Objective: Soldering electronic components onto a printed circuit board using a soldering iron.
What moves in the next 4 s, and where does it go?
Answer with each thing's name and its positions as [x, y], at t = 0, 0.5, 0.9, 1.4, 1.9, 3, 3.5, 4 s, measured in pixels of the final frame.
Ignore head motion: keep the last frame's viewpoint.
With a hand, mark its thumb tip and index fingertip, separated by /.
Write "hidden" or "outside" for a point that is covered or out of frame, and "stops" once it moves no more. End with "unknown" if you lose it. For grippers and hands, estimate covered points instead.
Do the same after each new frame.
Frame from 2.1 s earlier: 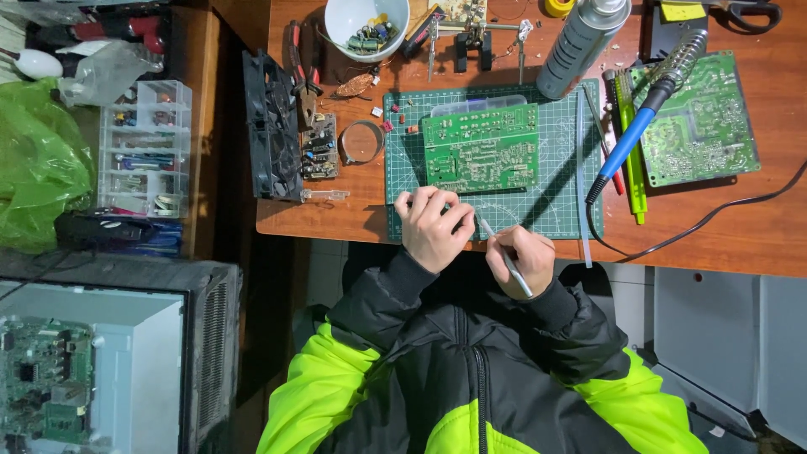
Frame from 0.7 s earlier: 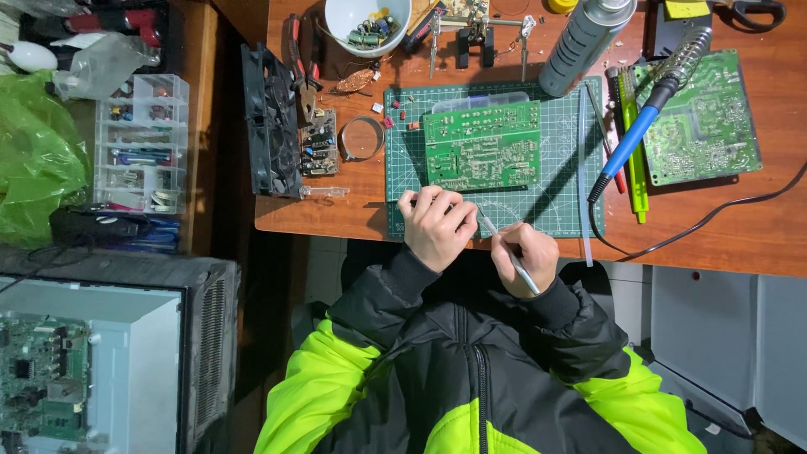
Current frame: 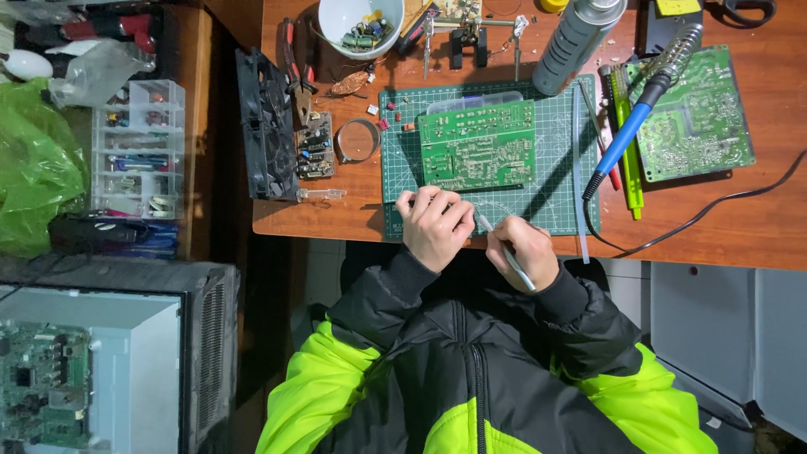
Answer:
left hand: [467, 206]/[466, 213] [466, 205]/[466, 214] [467, 205]/[467, 212] [470, 207]/[465, 217] [468, 205]/[467, 212] [477, 213]/[486, 206] [485, 234]/[492, 223] [484, 235]/[486, 225]

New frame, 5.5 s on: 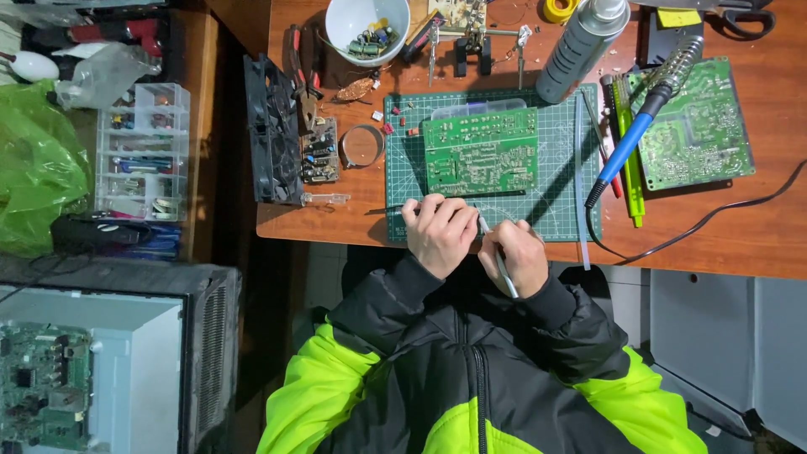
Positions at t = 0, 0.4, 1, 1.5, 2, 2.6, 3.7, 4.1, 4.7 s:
silver craft knife: [497, 256] [502, 258] [505, 253] [513, 253] [523, 258] [521, 242] [557, 206] stops
left hand: [475, 210]/[471, 215] [472, 210]/[471, 216] [466, 210]/[466, 214] [475, 209]/[483, 213] [482, 221]/[476, 226] [464, 203]/[458, 206] [461, 201]/[459, 206] [464, 208]/[461, 208] [470, 211]/[463, 211]
right hand: [486, 242]/[491, 246] [488, 249]/[494, 249] [493, 239]/[496, 236] [498, 235]/[498, 240] [504, 239]/[506, 246] [510, 228]/[505, 225] [539, 201]/[546, 193] [546, 203]/[554, 183] [537, 205]/[553, 178]

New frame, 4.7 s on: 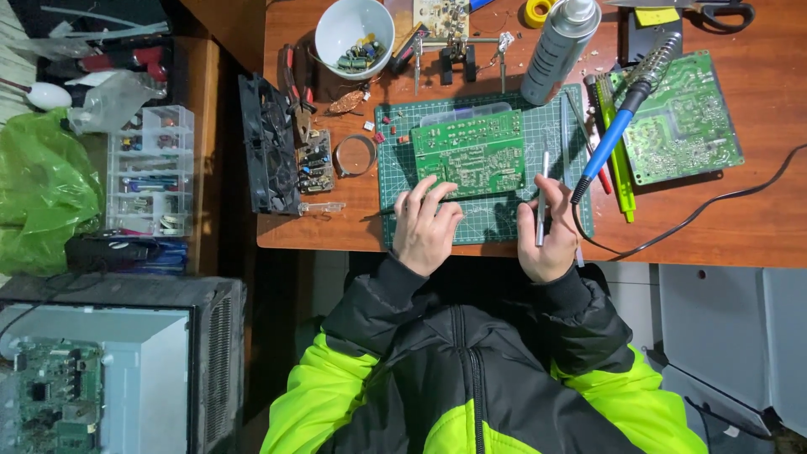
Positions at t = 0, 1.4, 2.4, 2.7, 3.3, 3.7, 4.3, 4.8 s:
silver craft knife: [542, 199] [510, 197] stops
blue-handled soldering iron: [614, 130] [614, 130] [616, 131] [583, 170] [546, 153] [556, 154] [555, 158] [544, 169]
left hand: [461, 213]/[455, 214] [454, 205]/[450, 209] [487, 201]/[479, 201] [488, 200]/[478, 197] [452, 184]/[439, 130] [483, 186]/[465, 104] [476, 192]/[470, 121] [440, 196]/[433, 159]
right hand: [525, 204]/[539, 177] [503, 203]/[536, 161] [555, 155]/[630, 123] [529, 205]/[583, 173] [559, 175]/[547, 125] [583, 179]/[554, 134] [571, 180]/[547, 128] [567, 185]/[533, 140]

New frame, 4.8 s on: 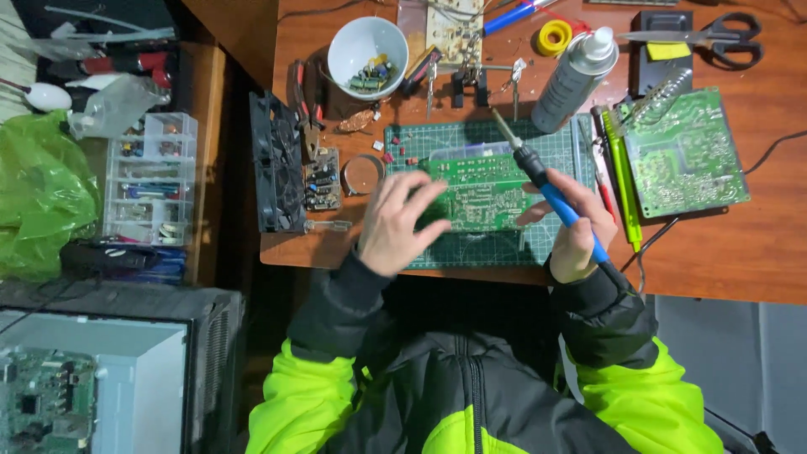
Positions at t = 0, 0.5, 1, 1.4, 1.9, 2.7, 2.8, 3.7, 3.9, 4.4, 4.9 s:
blue-handled soldering iron: [559, 204] [559, 224] [562, 202] [564, 198] [576, 209] [572, 218] [574, 220] [573, 220] [572, 221] [574, 212] [570, 219]
black tweezers: hidden [411, 239] [430, 192] [427, 186] [433, 187] [433, 179] [432, 177] [434, 165] [434, 170] [434, 173] [433, 177]
left hand: [449, 221]/[444, 185] [417, 241]/[414, 238] [443, 199]/[445, 187] [435, 191]/[436, 184] [431, 193]/[434, 190] [432, 184]/[438, 179] [431, 183]/[437, 176] [432, 171]/[439, 165] [440, 175]/[440, 170] [444, 176]/[441, 171] [446, 178]/[441, 174]
right hand: [582, 223]/[547, 173] [576, 231]/[539, 195] [562, 197]/[547, 171] [590, 206]/[539, 167] [569, 188]/[554, 180] [555, 193]/[551, 192] [558, 193]/[556, 193] [550, 187]/[548, 205] [553, 188]/[553, 207] [556, 187]/[534, 173] [546, 188]/[541, 198]

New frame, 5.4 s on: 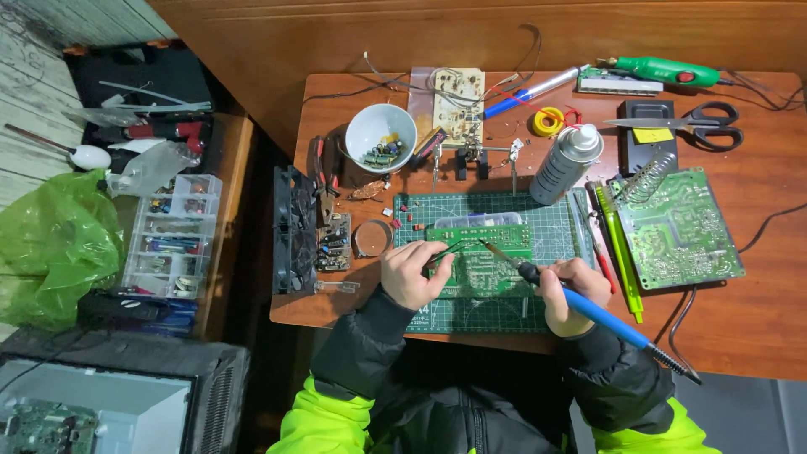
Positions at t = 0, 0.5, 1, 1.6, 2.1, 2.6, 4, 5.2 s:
black tweezers: [440, 255] [439, 254] [440, 244] [442, 252] [437, 245] [450, 236] [456, 240] [449, 255]
left hand: [453, 254]/[446, 251] [449, 257]/[445, 256] [440, 247]/[444, 241] [453, 254]/[446, 253] [444, 248]/[440, 251] [480, 261]/[447, 246] [482, 279]/[451, 250] [452, 264]/[455, 256]
right hand: [546, 265]/[543, 284] [556, 264]/[554, 277] [548, 270]/[551, 292] [549, 271]/[555, 296] [553, 264]/[554, 288] stops

